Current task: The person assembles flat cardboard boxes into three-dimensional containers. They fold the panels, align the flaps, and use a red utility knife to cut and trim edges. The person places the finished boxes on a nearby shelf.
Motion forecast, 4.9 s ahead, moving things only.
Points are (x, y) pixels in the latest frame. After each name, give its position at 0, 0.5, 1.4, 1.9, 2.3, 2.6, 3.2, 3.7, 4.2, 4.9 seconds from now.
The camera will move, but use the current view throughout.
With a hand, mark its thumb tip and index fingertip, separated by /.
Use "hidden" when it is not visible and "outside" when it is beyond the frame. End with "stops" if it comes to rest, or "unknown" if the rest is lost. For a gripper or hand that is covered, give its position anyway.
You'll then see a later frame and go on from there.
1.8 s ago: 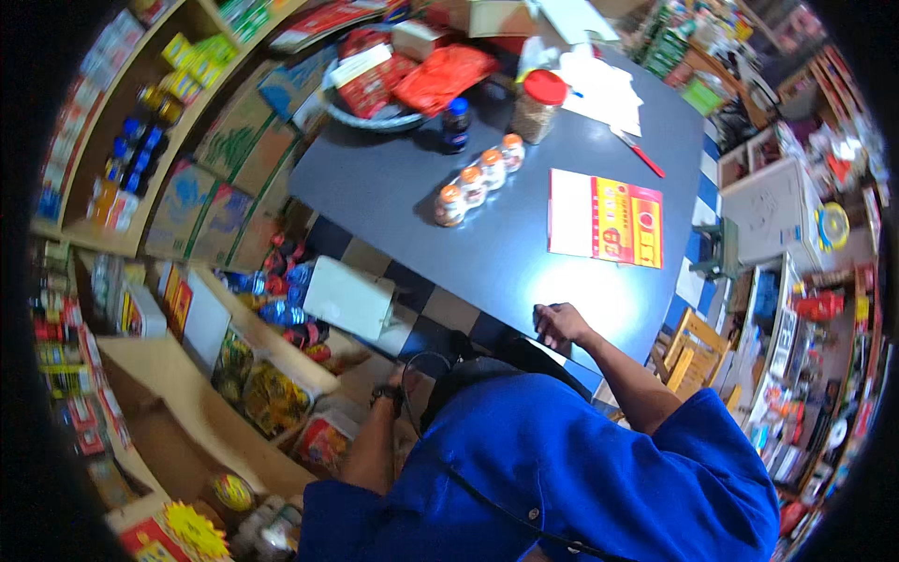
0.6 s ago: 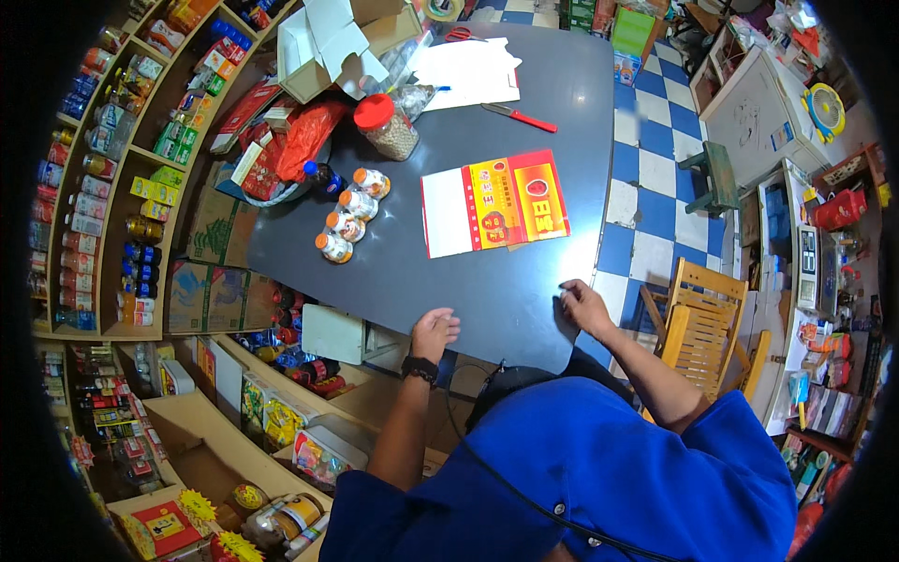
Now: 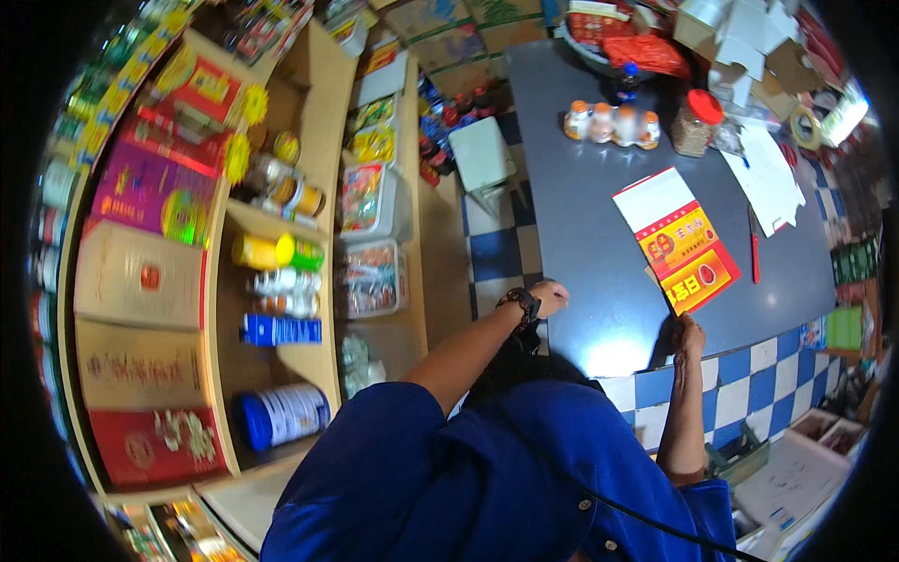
red and yellow printed cardboard: (676, 242) (678, 231) (650, 273) (634, 287) (639, 280) (539, 255) (362, 289) stops
left hand: (566, 300)/(566, 296) (557, 315)/(555, 313) (590, 284)/(576, 264) (574, 315)/(587, 292) (585, 295)/(576, 278) (520, 297)/(512, 278) (361, 312)/(360, 317) (364, 315)/(348, 319) (368, 263)/(349, 261) (367, 256)/(347, 261)
right hand: (685, 307)/(681, 314) (713, 280)/(709, 278) (714, 314)/(716, 311) (685, 337)/(684, 339) (675, 310)/(669, 305) (590, 311)/(587, 304) (610, 280)/(610, 263) (611, 280)/(614, 264) (614, 280)/(616, 265) (621, 286)/(625, 269)

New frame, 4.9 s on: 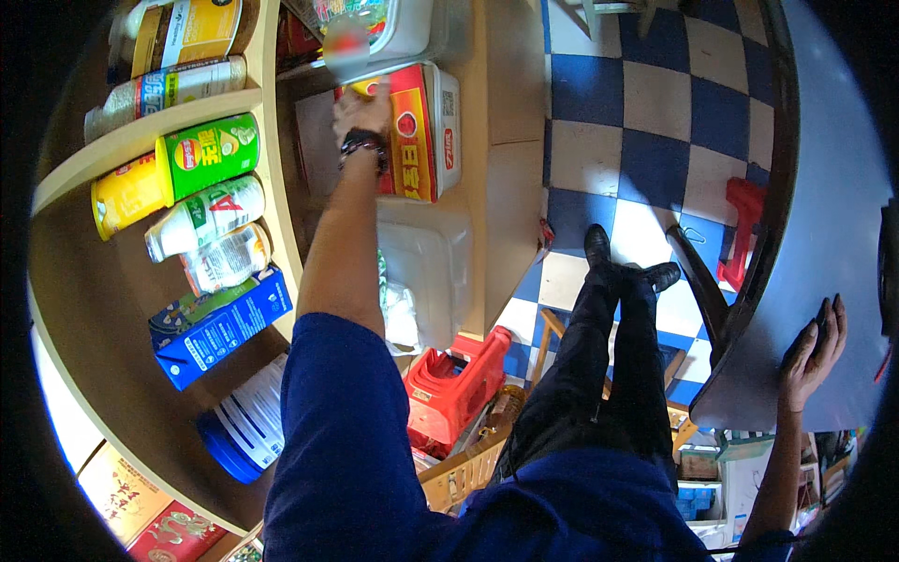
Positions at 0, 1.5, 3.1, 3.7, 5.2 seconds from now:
red and yellow printed cardboard: (372, 135) (377, 140) (370, 125) (410, 133) (839, 335)
left hand: (384, 80)/(350, 88) (494, 220)/(480, 202) (404, 161)/(407, 161) (460, 177)/(465, 176) (774, 346)/(769, 326)
right hand: (818, 327)/(830, 301) (817, 314)/(828, 290) (810, 311)/(824, 292) (813, 306)/(825, 283) unknown

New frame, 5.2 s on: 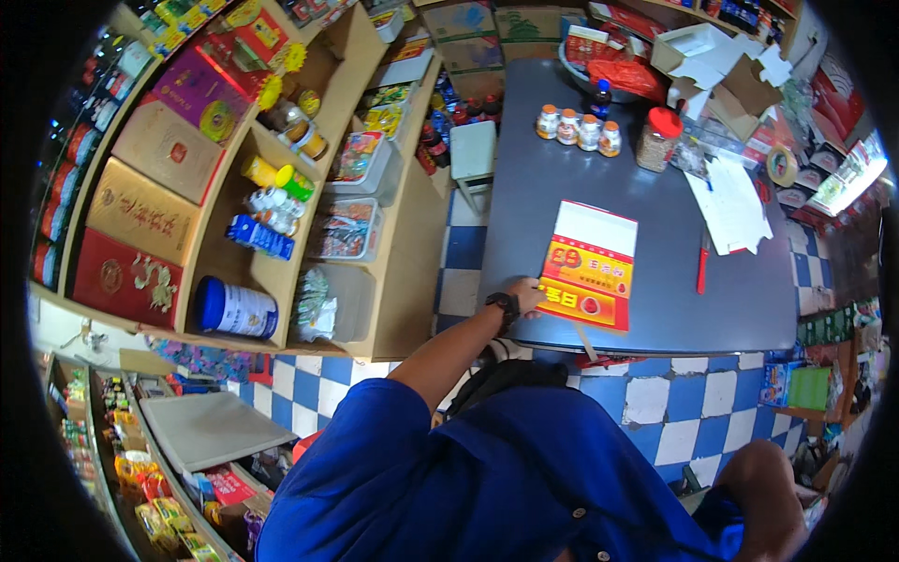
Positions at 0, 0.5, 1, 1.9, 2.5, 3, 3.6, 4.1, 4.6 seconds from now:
red and yellow printed cardboard: (589, 264) (618, 263) (649, 275) (720, 243) stops
long white flattened carton: (730, 77) (730, 77) (730, 77) (747, 82) (758, 44) (652, 108) (567, 240) (552, 259) (464, 263)
left hand: (546, 296)/(545, 294) (575, 290)/(580, 284) (589, 294)/(597, 275) (599, 315)/(593, 306) (605, 307)/(604, 298) (632, 197)/(606, 170) (574, 302)/(550, 288) (553, 303)/(541, 294) (464, 296)/(457, 287)

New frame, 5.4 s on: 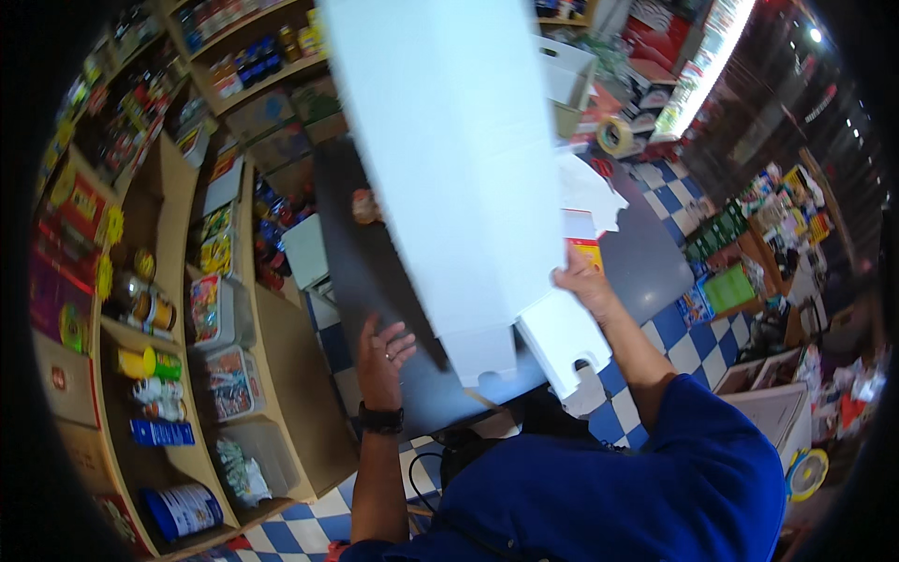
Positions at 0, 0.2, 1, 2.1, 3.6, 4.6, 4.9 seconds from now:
long white flattened carton: (457, 183) (663, 173) (670, 162) (553, 188) hidden (661, 131) (661, 131)
cream cardboard tray box with handle slots: (566, 81) (566, 81) (566, 81) (558, 53) (625, 181) (515, 319) (547, 285)
left hand: (374, 337)/(376, 316) (459, 343)/(456, 330) (589, 294)/(549, 256) (485, 299)/(431, 293) (545, 291)/(489, 261) (459, 434)/(407, 407) (489, 416)/(422, 389)
right hand: (550, 275)/(543, 239) (670, 251)/(666, 225) (683, 260)/(668, 233) (596, 82)/(581, 83) (667, 246)/(648, 229) (551, 275)/(538, 259) (609, 230)/(617, 203)

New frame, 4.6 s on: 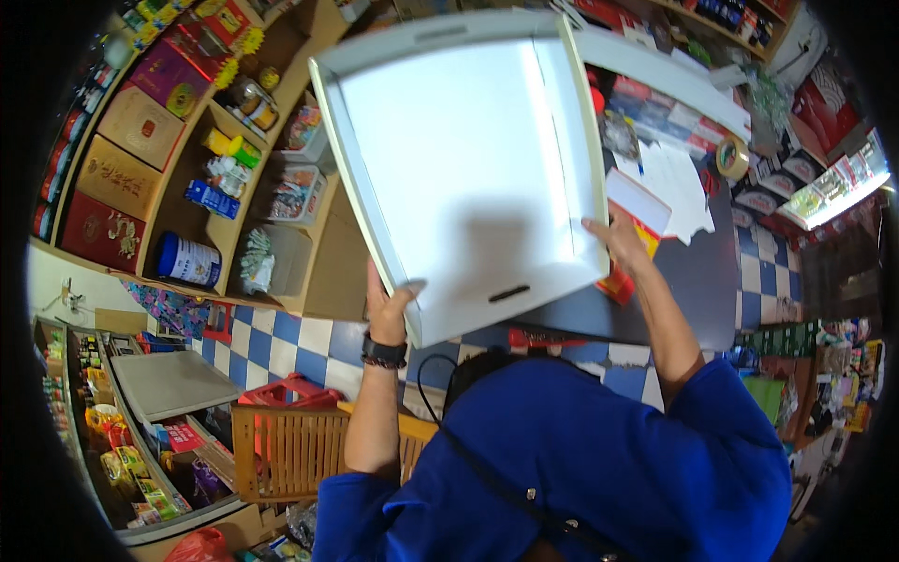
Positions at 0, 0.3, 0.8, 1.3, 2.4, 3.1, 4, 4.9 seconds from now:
cream cardboard tray box with handle slots: (464, 176) (510, 169) (525, 171) (510, 155) (557, 198) (596, 219) (619, 215) (599, 228)
left hand: (410, 288)/(390, 245) (428, 274)/(396, 223) (436, 252)/(402, 205) (428, 284)/(423, 258) (495, 308)/(461, 248) (463, 320)/(452, 259) (496, 182)/(492, 128) (494, 202)/(488, 167)
right hand: (583, 223)/(583, 205) (646, 200)/(667, 180) (457, 268)/(444, 254) (431, 288)/(427, 275) (475, 200)/(455, 207) (567, 90)/(575, 79) (582, 158)/(572, 147) (514, 144)/(499, 117)

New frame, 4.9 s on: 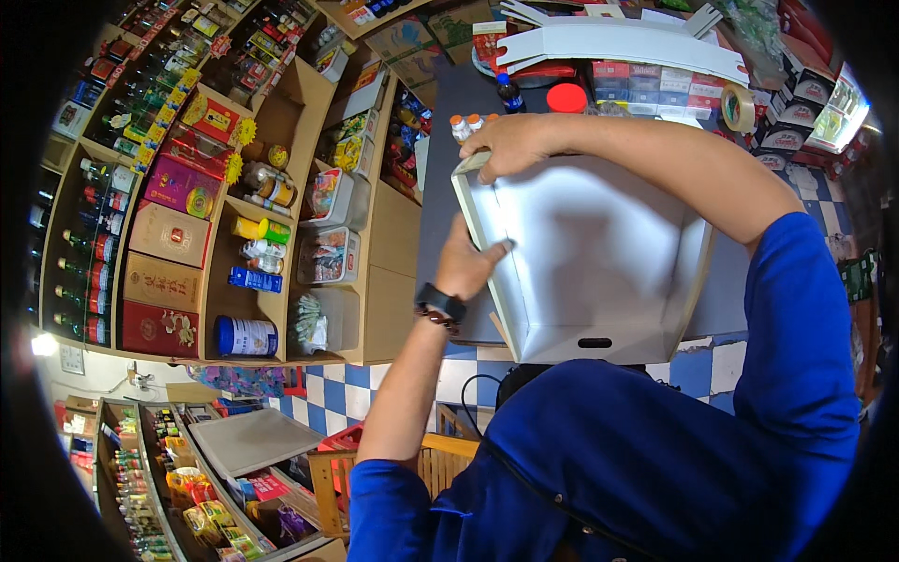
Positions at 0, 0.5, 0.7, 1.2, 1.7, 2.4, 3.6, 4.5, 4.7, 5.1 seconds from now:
cream cardboard tray box with handle slots: (587, 250) (587, 253) (591, 256) (600, 255) (596, 249) (597, 268) (573, 278) (501, 248) (494, 254) (498, 274)
left hand: (492, 241)/(478, 208) (501, 254)/(499, 244) (504, 253)/(500, 243) (509, 252)/(505, 243) (511, 247)/(500, 231) (487, 304)/(482, 285) (561, 319)/(558, 293) (501, 330)/(491, 297) (424, 349)/(387, 331) (399, 312)/(374, 295)
right hand: (488, 184)/(472, 159) (508, 168)/(486, 157) (502, 164)/(487, 155) (510, 179)/(494, 178) (536, 236)/(531, 226) (549, 303)/(543, 272) (656, 268)/(670, 253) (582, 311)/(591, 296) (580, 314)/(588, 294) (577, 319)/(582, 308)

